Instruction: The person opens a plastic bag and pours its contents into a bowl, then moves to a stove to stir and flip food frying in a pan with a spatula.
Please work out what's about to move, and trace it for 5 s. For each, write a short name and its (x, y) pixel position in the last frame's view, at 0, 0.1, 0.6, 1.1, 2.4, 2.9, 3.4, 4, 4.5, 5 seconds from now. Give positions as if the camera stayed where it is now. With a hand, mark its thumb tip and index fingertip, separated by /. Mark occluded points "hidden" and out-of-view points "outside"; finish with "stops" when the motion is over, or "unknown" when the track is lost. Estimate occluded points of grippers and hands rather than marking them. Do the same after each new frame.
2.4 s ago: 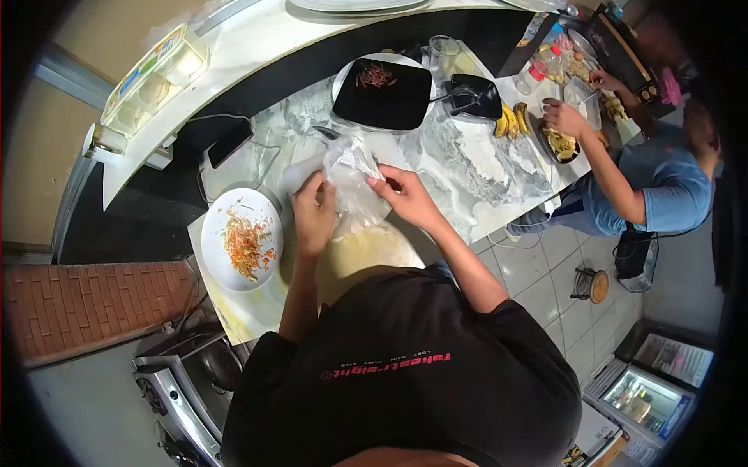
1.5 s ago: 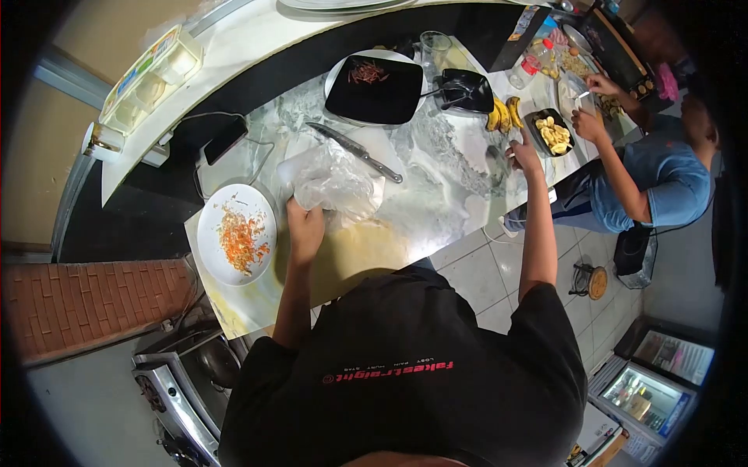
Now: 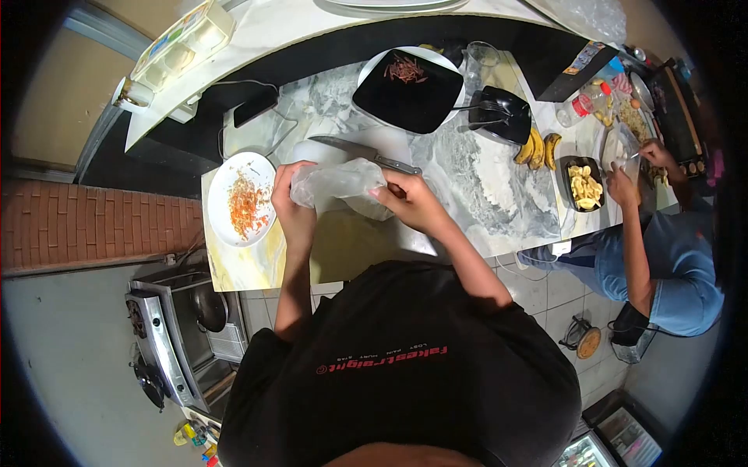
clear plastic bag of flour: (342, 187) (343, 188) (343, 191) (336, 189) (345, 190) (337, 211) (348, 209) (353, 178) (361, 174) (353, 165)
metal fork: (472, 107) (472, 107) (472, 107) (472, 108) (412, 109) (395, 123) (387, 119) stops
left hand: (311, 181)/(314, 166) (304, 180)/(311, 168) (311, 185)/(315, 168) (310, 184)/(311, 168) (324, 189)/(320, 180) (311, 211)/(311, 194) (324, 209)/(323, 197) (315, 170)/(324, 176) (325, 152)/(331, 167) (335, 179)/(334, 172)
right hand: (375, 192)/(374, 185) (390, 188)/(387, 181) (503, 103)/(509, 109) (503, 105)/(501, 109) (449, 116)/(443, 119) (441, 137)/(433, 138) (444, 162)/(439, 162) (392, 166)/(387, 165) (391, 165)/(388, 150) (384, 157)/(374, 154)

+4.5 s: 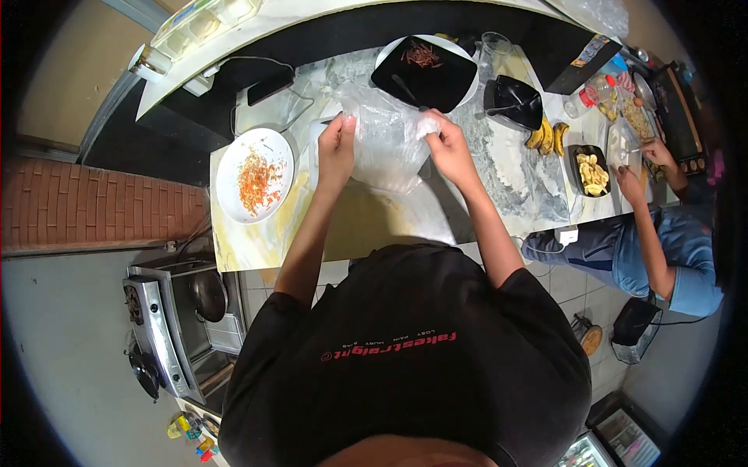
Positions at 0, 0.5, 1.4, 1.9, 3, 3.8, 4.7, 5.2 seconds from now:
clear plastic bag of flour: (386, 140) (378, 131) (259, 221) (223, 310) (364, 247) (428, 183) (406, 192) (388, 221)
metal spoon: (501, 110) (501, 110) (501, 110) (501, 110) (501, 110) (501, 110) (501, 110) (511, 125)
left hand: (351, 117)/(355, 133) (356, 149)/(355, 143) (290, 258)/(286, 266) (244, 331)/(234, 326) (337, 263)/(331, 259) (397, 161)/(386, 159) (367, 188)/(358, 184) (355, 212)/(361, 209)
right hand: (416, 132)/(412, 118) (409, 124)/(399, 122) (270, 196)/(266, 204) (216, 293)/(218, 295) (398, 229)/(393, 238) (485, 162)/(473, 169) (523, 116)/(516, 126) (530, 122)/(528, 138)

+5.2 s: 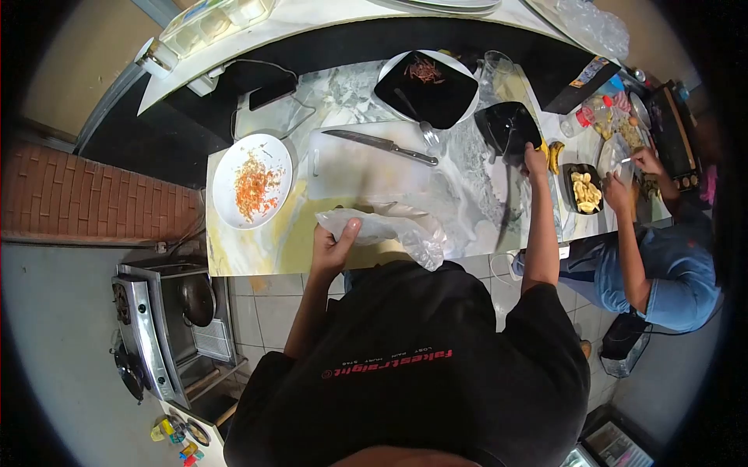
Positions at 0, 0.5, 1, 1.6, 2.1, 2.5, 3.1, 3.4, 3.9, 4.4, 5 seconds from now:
clear plastic bag of flour: (388, 232) (385, 226) (386, 239) (385, 231) (387, 235) (396, 236) (399, 229) (397, 227) (415, 204) (385, 177) (402, 190)
small black square bowl: (508, 128) (498, 119) (396, 121) (356, 155) stops
metal spoon: (508, 142) (501, 136) (411, 137) (368, 168) (366, 169) (392, 152) (405, 168) (406, 166) (411, 161) hidden hidden
left hand: (356, 222)/(362, 220) (349, 211)/(355, 216) (357, 233)/(362, 234) (353, 224)/(364, 226) (355, 226)/(365, 227) (364, 225)/(373, 229) (369, 216)/(376, 222) (367, 213)/(375, 219) (370, 177)/(370, 183) (326, 165)/(364, 148) (376, 263)/(394, 223)
right hand: (526, 140)/(524, 156) (521, 129)/(527, 144) (431, 123)/(443, 137) (382, 152)/(393, 163) (379, 186)/(380, 173) (424, 181)/(416, 169) (432, 185)/(432, 177) (432, 182)/(432, 173) (433, 217)/(431, 190) (407, 187)/(407, 196) (392, 179)/(396, 174)

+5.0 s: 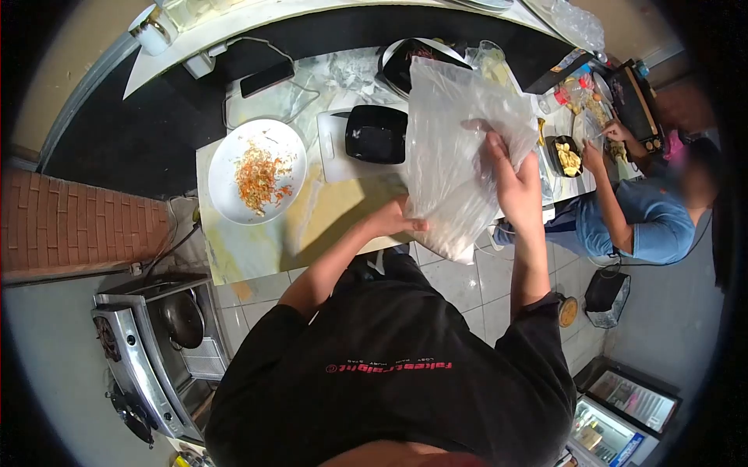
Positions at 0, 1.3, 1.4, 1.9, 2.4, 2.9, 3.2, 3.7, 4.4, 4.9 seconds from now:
clear plastic bag of flour: (460, 158) (438, 180) (439, 175) (426, 165) (432, 170) (428, 167) (421, 165) (421, 167) (428, 154) (435, 145)
left hand: (429, 231)/(425, 195) (443, 209)/(470, 213) (438, 203)/(471, 208) (415, 188)/(461, 196) (436, 197)/(468, 202) (437, 206)/(466, 206) (435, 212)/(450, 214) (408, 198)/(402, 195) (408, 96)/(414, 92) (401, 91)/(404, 88)
right hand: (487, 141)/(480, 139) (411, 112)/(415, 101) (414, 104)/(419, 95) (399, 97)/(405, 93) (399, 100)/(404, 97) (408, 96)/(402, 98) (407, 100)/(408, 101) (451, 117)/(438, 118) (467, 120)/(448, 124) (481, 112)/(461, 116)

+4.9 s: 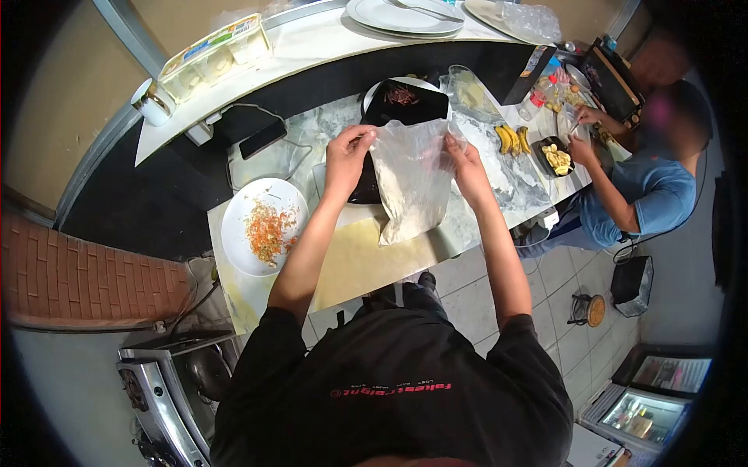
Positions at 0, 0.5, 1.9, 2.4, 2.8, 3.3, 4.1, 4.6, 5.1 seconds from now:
clear plastic bag of flour: (413, 177) (413, 176) (397, 178) (397, 178) (397, 178) hidden hidden hidden hidden
slotted metal spatula: hidden hidden hidden hidden (164, 458) (164, 458) (161, 458) (157, 463) outside
batch of frying potato strips: hidden hidden hidden (166, 463) (166, 463) (166, 463) (166, 463) outside outside
left hand: (375, 134)/(377, 131) (380, 139)/(376, 134) (320, 336)/(327, 334) (293, 433)/(305, 427) outside outside outside outside outside
right hand: (451, 137)/(434, 145) (428, 164)/(428, 151) (385, 296)/(382, 295) (307, 380)/(307, 379) outside outside (160, 463)/(157, 457) outside/(151, 466) outside

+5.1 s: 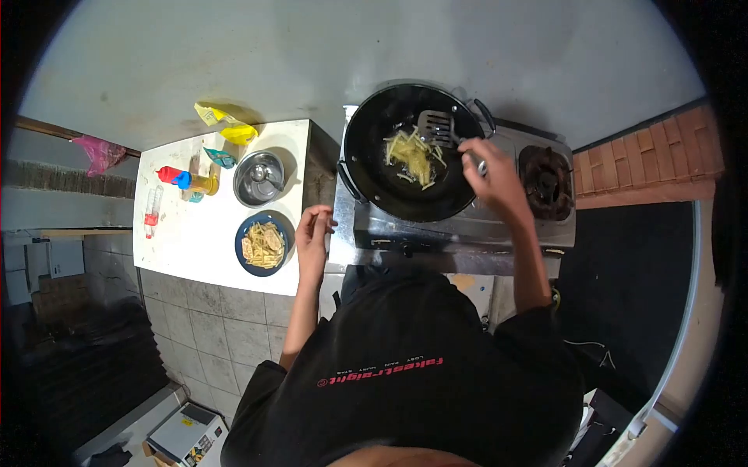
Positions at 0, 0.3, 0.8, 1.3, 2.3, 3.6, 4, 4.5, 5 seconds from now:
slotted metal spatula: (450, 137) (473, 138) (437, 144) (427, 158) (431, 145) (458, 156) (429, 159) (420, 158) (404, 178)
batch of frying potato strips: (413, 156) (423, 157) (414, 157) (419, 163) (404, 162) (414, 167) (403, 165) (405, 173) (420, 172)
left hand: (325, 213)/(331, 210) (353, 218)/(341, 193) (369, 224)/(355, 195) (371, 222)/(353, 195) (378, 223)/(358, 197) (378, 222)/(369, 206) stops
right hand: (468, 160)/(468, 148) (485, 131)/(491, 130) (452, 144)/(455, 141) (460, 190)/(449, 176) (451, 142)/(449, 145) (467, 128)/(476, 140) (436, 165)/(441, 166) (445, 195)/(440, 188) (430, 210)/(423, 203)

